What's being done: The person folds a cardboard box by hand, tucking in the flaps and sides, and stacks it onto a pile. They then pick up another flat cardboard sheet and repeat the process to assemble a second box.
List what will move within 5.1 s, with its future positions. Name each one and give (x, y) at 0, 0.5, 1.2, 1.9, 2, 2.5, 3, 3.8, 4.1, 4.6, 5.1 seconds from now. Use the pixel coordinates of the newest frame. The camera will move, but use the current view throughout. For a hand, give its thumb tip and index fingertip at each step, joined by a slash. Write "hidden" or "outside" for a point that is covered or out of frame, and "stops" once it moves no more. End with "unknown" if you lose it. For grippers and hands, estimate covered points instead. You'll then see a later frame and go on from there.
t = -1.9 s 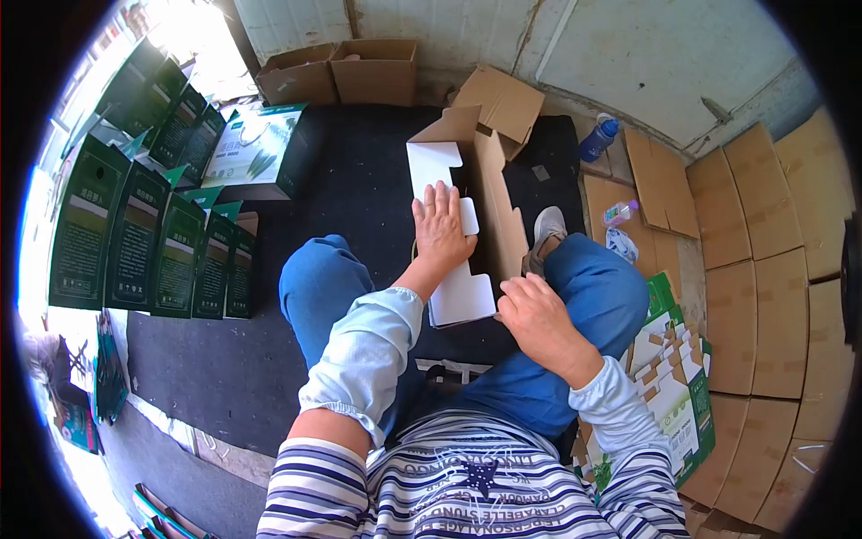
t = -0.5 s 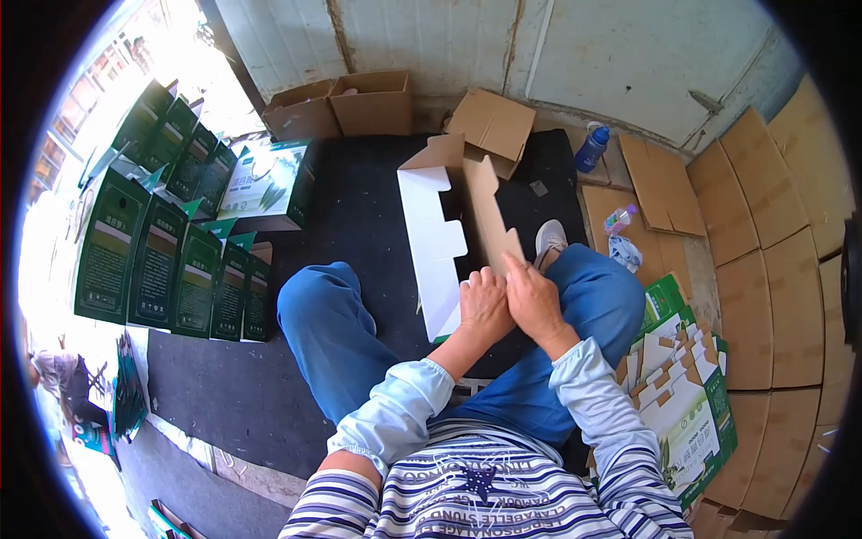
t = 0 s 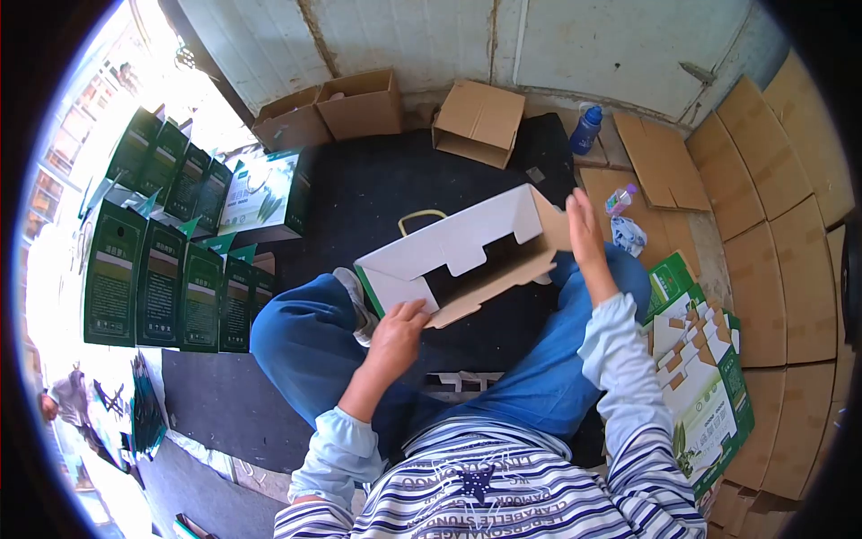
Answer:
green and white radish gift box: (461, 256) (419, 250) (422, 245) (419, 246) (415, 248) (440, 283) (431, 225) (445, 283) (444, 279) (442, 285) (440, 290)
left hand: (414, 328)/(428, 316) (371, 283)/(366, 273) (405, 295)/(388, 265) (403, 294)/(382, 268) (383, 283)/(350, 264) (336, 281)/(363, 288) (323, 272)/(333, 259) (372, 287)/(367, 278) (377, 283)/(370, 280) (366, 294)/(368, 281) (358, 301)/(353, 290)
right hand: (565, 199)/(572, 187) (492, 223)/(490, 218) (466, 266)/(453, 230) (464, 259)/(463, 230) (472, 237)/(480, 211) (518, 205)/(504, 224) (549, 186)/(529, 201) (508, 258)/(522, 253) (511, 240)/(522, 232) (504, 258)/(500, 231) (482, 273)/(491, 244)

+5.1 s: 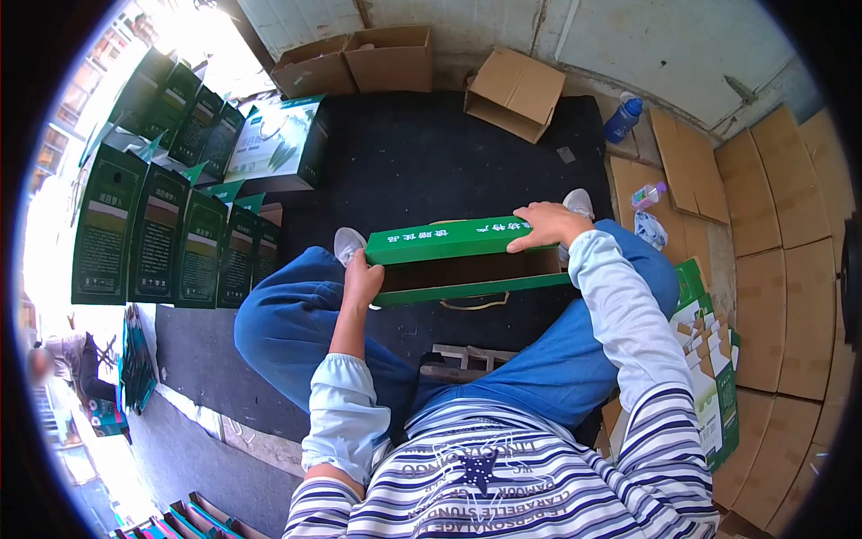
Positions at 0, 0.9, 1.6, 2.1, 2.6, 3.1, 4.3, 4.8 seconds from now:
left hand: (374, 264)/(369, 251) (385, 257)/(371, 260) (389, 257)/(393, 265) (387, 253)/(389, 264) (405, 249)/(389, 236) (437, 297)/(432, 253) (419, 298)/(399, 243) (406, 266)/(373, 254)
right hand: (513, 250)/(523, 221) (512, 252)/(515, 215) (525, 237)/(531, 210) (534, 254)/(547, 257) (532, 253)/(549, 242) (539, 256)/(549, 240) (540, 245)/(552, 222) (536, 240)/(549, 253)

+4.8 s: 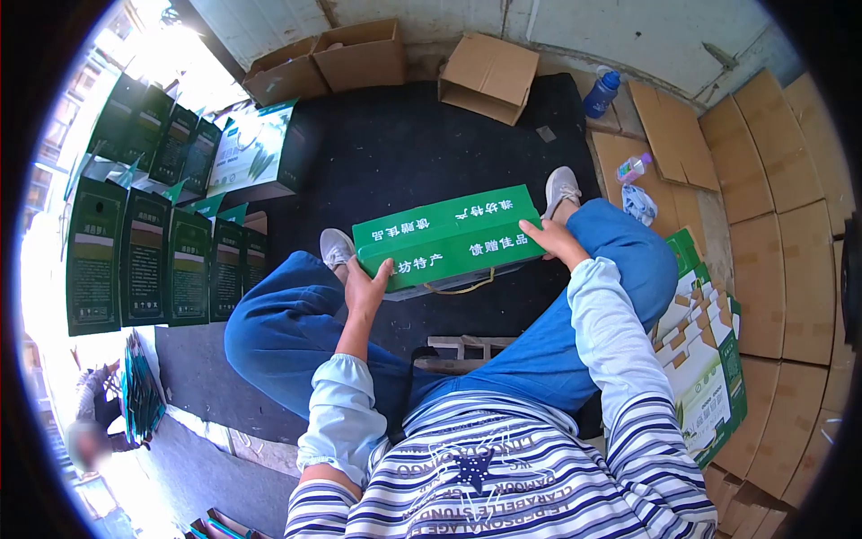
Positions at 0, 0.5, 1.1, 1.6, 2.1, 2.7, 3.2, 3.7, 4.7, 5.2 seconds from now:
green and white radish gift box: (448, 240) (450, 246) (448, 235) (414, 200) (288, 138) (250, 141) (239, 142) stops
green and white radish gift box: (706, 377) (706, 377) (706, 377) (706, 377) (706, 377) (706, 377) (706, 377) (706, 377) (692, 410) (703, 405)
left hand: (389, 261)/(356, 253) (367, 213)/(357, 219) (389, 257)/(405, 273) (400, 229)/(390, 229) (267, 166)/(254, 178) (266, 156)/(237, 160) (295, 165)/(276, 139) (356, 255)/(355, 227) (540, 239)/(551, 211) (462, 228)/(464, 202)
right hand: (519, 222)/(536, 234) (525, 195)/(536, 202) (506, 167)/(517, 174) (478, 185)/(486, 181) (335, 103)/(344, 94) (341, 177)/(340, 157) (399, 281)/(398, 266) (473, 326)/(466, 304) (654, 409)/(645, 407) (674, 420)/(662, 416)

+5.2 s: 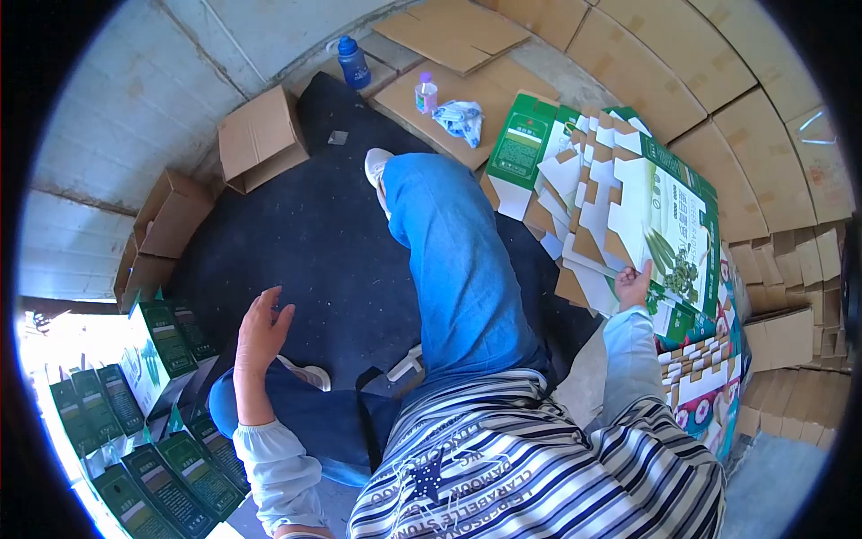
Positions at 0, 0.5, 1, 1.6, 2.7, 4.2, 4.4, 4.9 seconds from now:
green and white radish gift box: (667, 222) (655, 137) (211, 226) (219, 347) (232, 340) (223, 311) (215, 311) (221, 304)
left hand: (289, 309)/(277, 288) (290, 309)/(277, 290) (140, 330)/(166, 285) (167, 356)/(172, 339) (221, 325)/(215, 311) (250, 343)/(213, 313) (248, 340)/(209, 314) (253, 334)/(215, 305)
right hand: (650, 259)/(636, 265) (677, 203)/(662, 192) (394, 210)/(374, 202) (371, 318)/(356, 327) (255, 327)/(252, 304) (232, 246)/(236, 236) (212, 244)/(213, 228) (195, 227)/(189, 221)

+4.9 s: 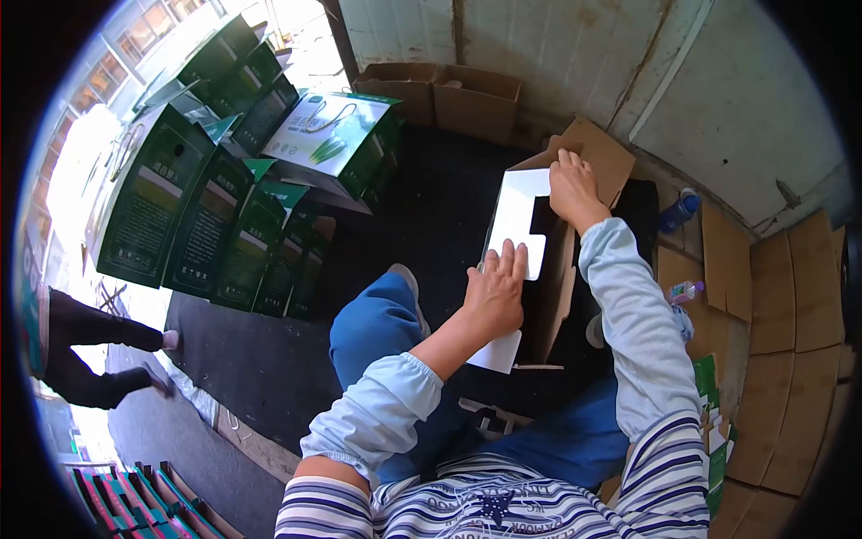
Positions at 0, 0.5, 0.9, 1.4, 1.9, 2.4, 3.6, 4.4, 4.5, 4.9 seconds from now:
green and white radish gift box: (528, 256) (532, 259) (533, 268) (545, 262) (549, 260) (543, 258) (529, 253) (533, 263) stops
left hand: (508, 299)/(515, 244) (508, 297)/(513, 242) (512, 297)/(517, 247) (521, 287)/(514, 264) (525, 311)/(512, 281) (509, 323)/(508, 279) (513, 322)/(517, 277) (541, 349)/(539, 326) (558, 361)/(542, 337) (536, 322)/(528, 320)
right hand: (558, 180)/(557, 167) (528, 366)/(553, 349) (539, 382)/(545, 375) (532, 349)/(556, 317) (536, 335)/(552, 313) (535, 334)/(538, 331) (572, 234)/(579, 217) (551, 201)/(551, 199) (553, 201)/(552, 198) (582, 218)/(594, 226)

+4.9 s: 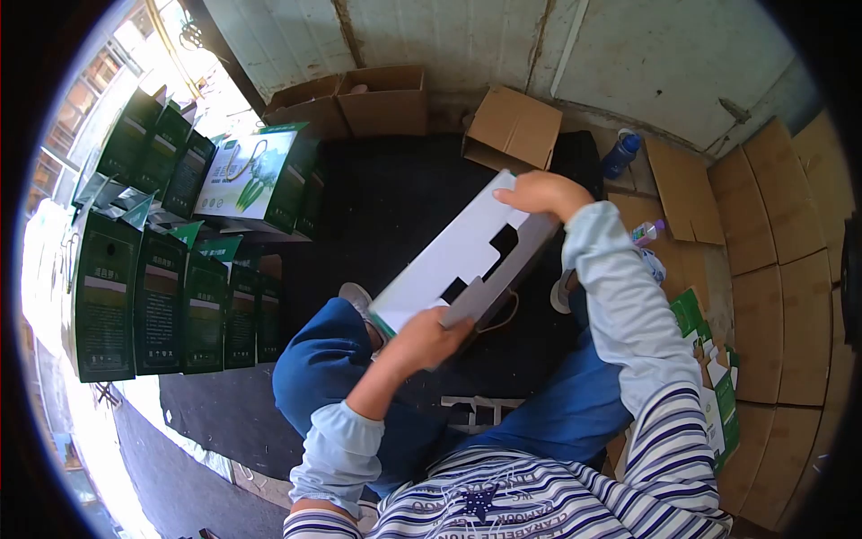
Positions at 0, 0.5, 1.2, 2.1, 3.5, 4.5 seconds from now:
green and white radish gift box: (461, 263) (465, 273) (472, 276) (477, 277) (482, 285) (468, 290)
left hand: (470, 321)/(466, 318) (447, 299)/(387, 261) (469, 328)/(450, 290) (437, 304)/(406, 272) (371, 296)/(384, 292) (381, 265)/(369, 276)
right hand: (499, 197)/(519, 200) (527, 262)/(537, 212) (531, 306)/(525, 257) (552, 239)/(565, 214) (601, 243)/(578, 244) (530, 273)/(535, 251)

